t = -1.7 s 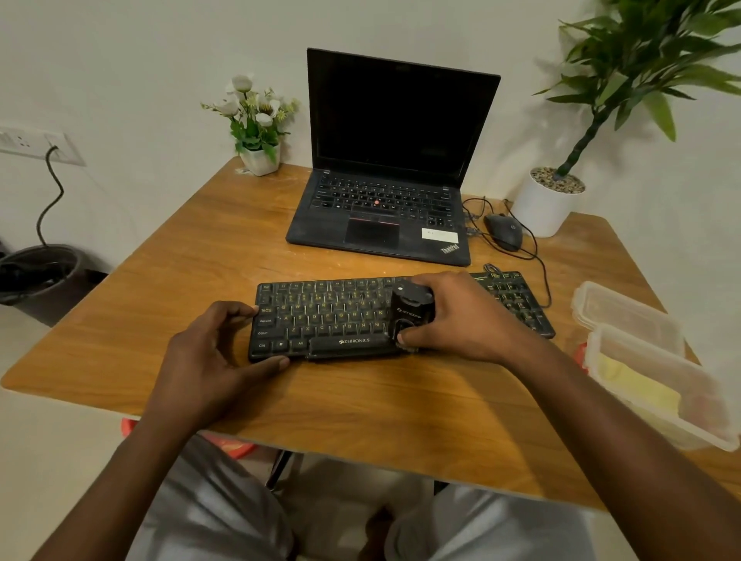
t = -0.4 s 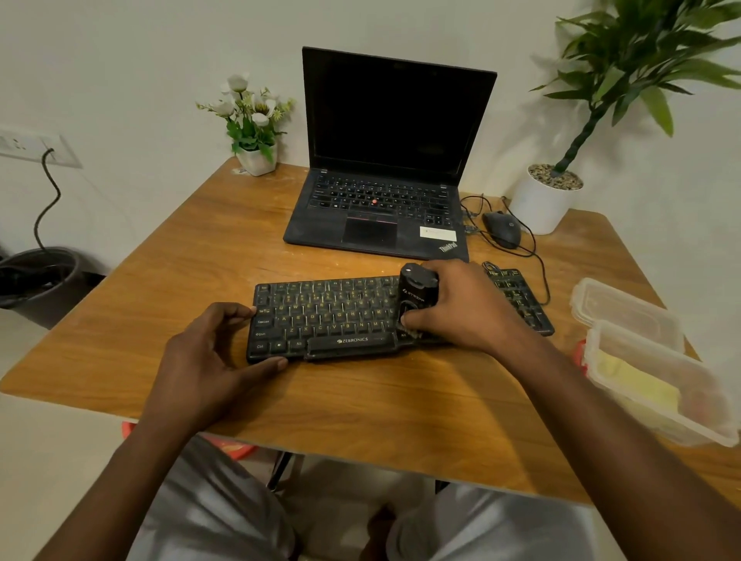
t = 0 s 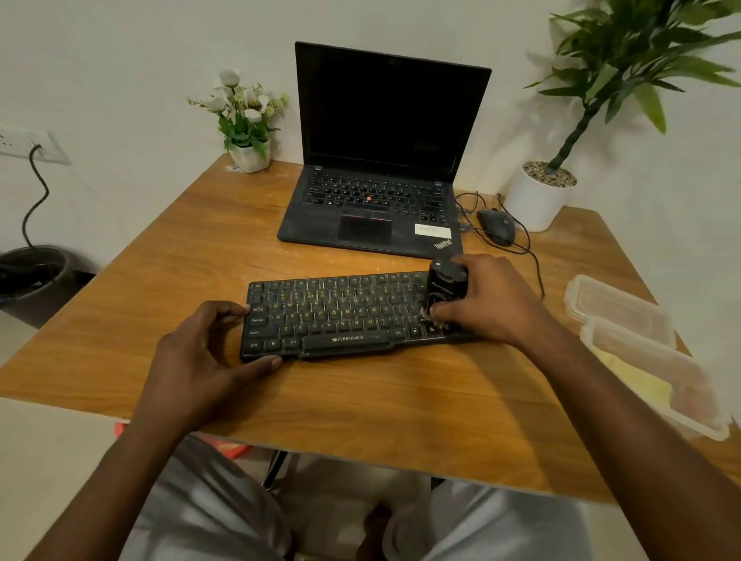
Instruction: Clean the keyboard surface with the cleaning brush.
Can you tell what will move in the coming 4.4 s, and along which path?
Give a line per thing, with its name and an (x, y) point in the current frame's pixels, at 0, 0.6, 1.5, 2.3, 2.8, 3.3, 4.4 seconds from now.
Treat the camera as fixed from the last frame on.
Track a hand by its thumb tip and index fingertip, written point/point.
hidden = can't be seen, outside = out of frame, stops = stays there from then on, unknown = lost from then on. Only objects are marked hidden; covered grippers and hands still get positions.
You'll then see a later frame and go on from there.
black cleaning brush: (445, 290) (453, 288) (441, 287) (453, 289) (450, 284) (443, 269) (453, 251)
left hand: (276, 366)/(246, 309) (276, 367)/(246, 310) (357, 340)/(339, 286) (383, 333)/(366, 295) (382, 332)/(366, 296) (415, 339)/(396, 293) (414, 338)/(395, 295)
right hand: (429, 313)/(434, 279) (436, 307)/(442, 270) (424, 309)/(431, 274) (437, 309)/(443, 277) (435, 305)/(441, 272) (429, 285)/(438, 255) (443, 271)/(449, 241)

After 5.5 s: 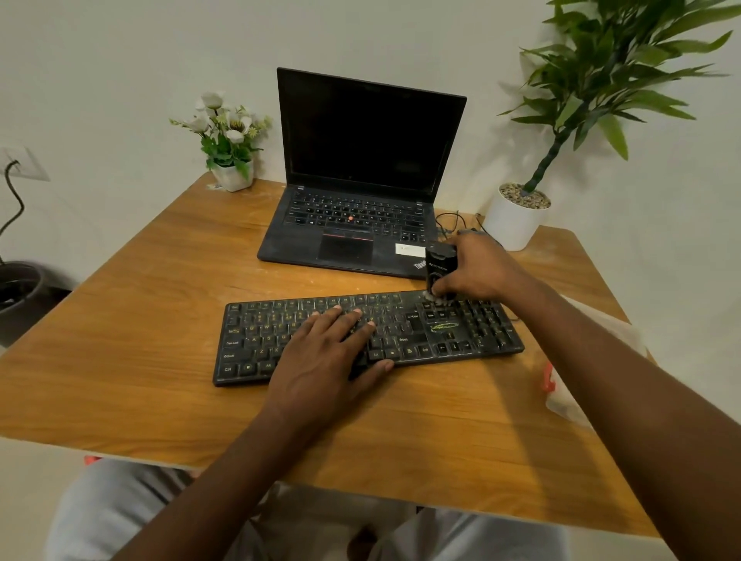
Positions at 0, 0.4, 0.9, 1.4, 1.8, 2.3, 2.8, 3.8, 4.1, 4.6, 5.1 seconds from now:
black cleaning brush: (440, 270) (421, 270) (421, 271) (460, 270) (431, 270) (429, 271) (443, 269) (433, 273) (471, 271) (451, 305) (445, 305)
right hand: (428, 291)/(438, 253) (416, 293)/(423, 265) (419, 297)/(415, 269) (454, 294)/(448, 266) (430, 295)/(421, 268) (429, 296)/(427, 275) (440, 293)/(435, 270) (429, 297)/(427, 272) (463, 296)/(463, 271) (448, 330)/(444, 307) (440, 332)/(438, 308)

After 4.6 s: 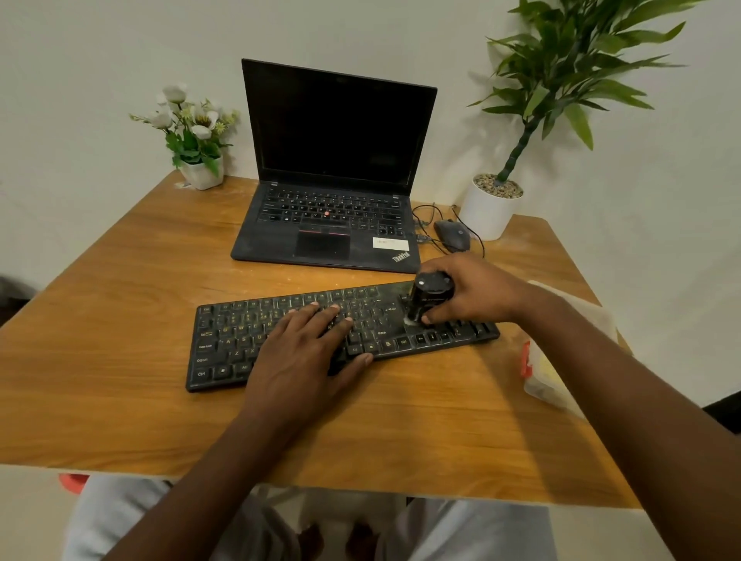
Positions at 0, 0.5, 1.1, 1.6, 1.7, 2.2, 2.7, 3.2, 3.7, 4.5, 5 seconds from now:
black cleaning brush: (428, 296) (422, 297) (428, 301) (417, 291) (417, 292) (454, 292) (470, 295) (442, 274) (466, 269) (466, 262) (493, 295)
right hand: (426, 321)/(421, 298) (419, 324)/(416, 300) (425, 328)/(419, 303) (411, 314)/(404, 287) (410, 317)/(404, 289) (448, 318)/(445, 295) (463, 321)/(460, 297) (432, 299)/(434, 274) (456, 294)/(461, 268) (452, 283)/(467, 263) (485, 320)/(492, 294)

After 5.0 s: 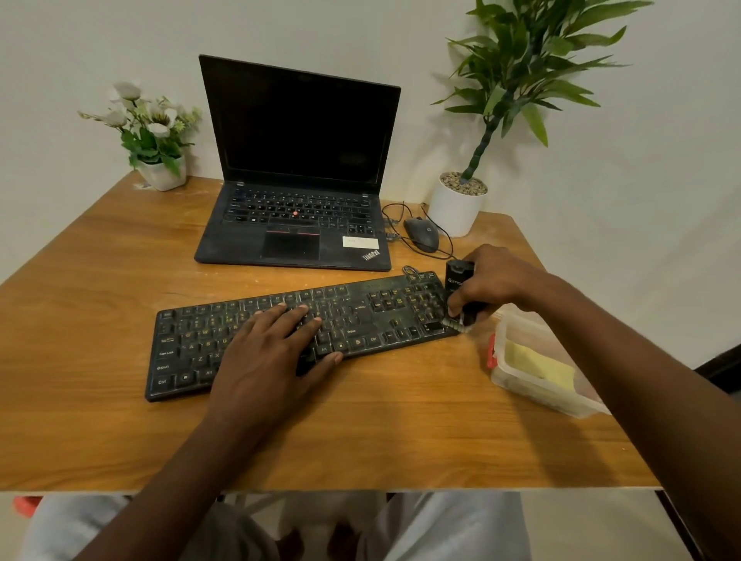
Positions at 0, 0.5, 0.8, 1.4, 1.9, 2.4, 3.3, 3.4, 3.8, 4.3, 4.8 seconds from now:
black cleaning brush: (460, 289) (442, 256) (467, 287) (433, 249) (444, 248) (417, 254) (464, 283) (467, 283) (442, 298) (457, 289) (434, 293)
right hand: (452, 314)/(459, 288) (427, 276)/(444, 260) (456, 310)/(467, 283) (420, 267)/(432, 244) (432, 268)/(443, 249) (407, 271)/(417, 232) (451, 306)/(461, 278) (453, 303)/(466, 275) (426, 322)/(436, 298) (443, 310)/(453, 283) (419, 316)/(430, 292)

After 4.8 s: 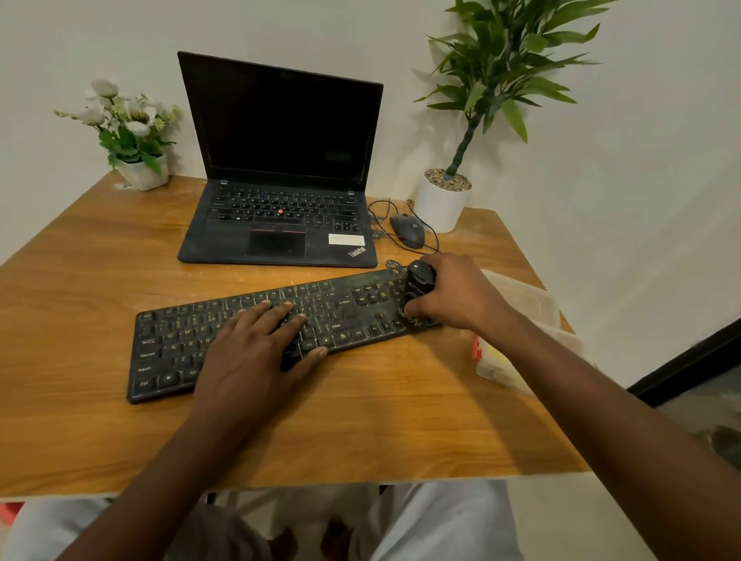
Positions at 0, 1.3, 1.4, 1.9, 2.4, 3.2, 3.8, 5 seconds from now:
black cleaning brush: (418, 288) (425, 269) (418, 273) (437, 260) (447, 275) (400, 254) (443, 266) (411, 285)
right hand: (403, 311)/(414, 287) (410, 287)/(428, 268) (404, 294)/(418, 273) (423, 281)/(438, 263) (438, 299)/(445, 275) (390, 277)/(399, 247) (433, 289)/(442, 266) (406, 310)/(407, 281)

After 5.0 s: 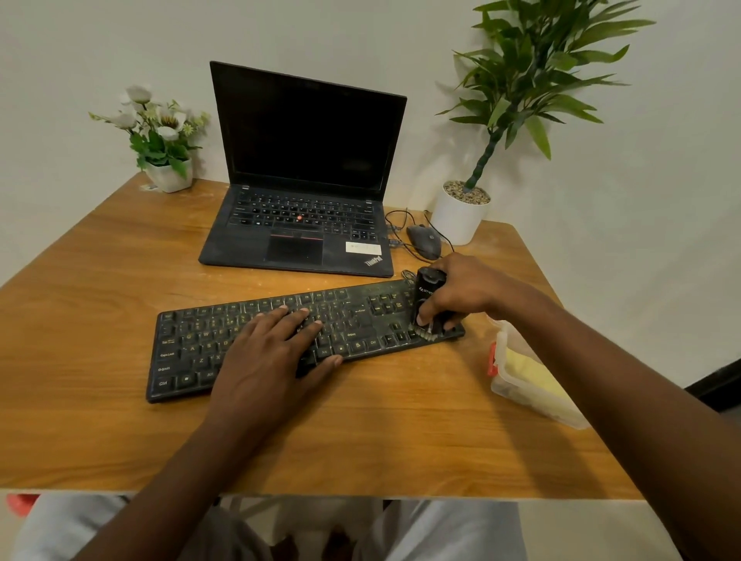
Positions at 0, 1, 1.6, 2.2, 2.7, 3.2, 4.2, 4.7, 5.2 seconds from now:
black cleaning brush: (428, 297) (408, 268) (418, 281) (416, 297) (359, 300) (336, 295) (293, 295) (311, 292) (290, 297)
left hand: (337, 358)/(315, 323) (337, 358)/(317, 318) (336, 358)/(316, 321) (337, 357)/(317, 316) (222, 370)/(179, 324) (212, 379)/(156, 329) stops
right hand: (422, 322)/(424, 293) (396, 288)/(407, 265) (405, 304)/(415, 281) (400, 322)/(410, 297) (341, 329)/(352, 294) (326, 324)/(330, 291) (284, 322)/(288, 292) (304, 320)/(309, 288) (282, 329)/(284, 298)

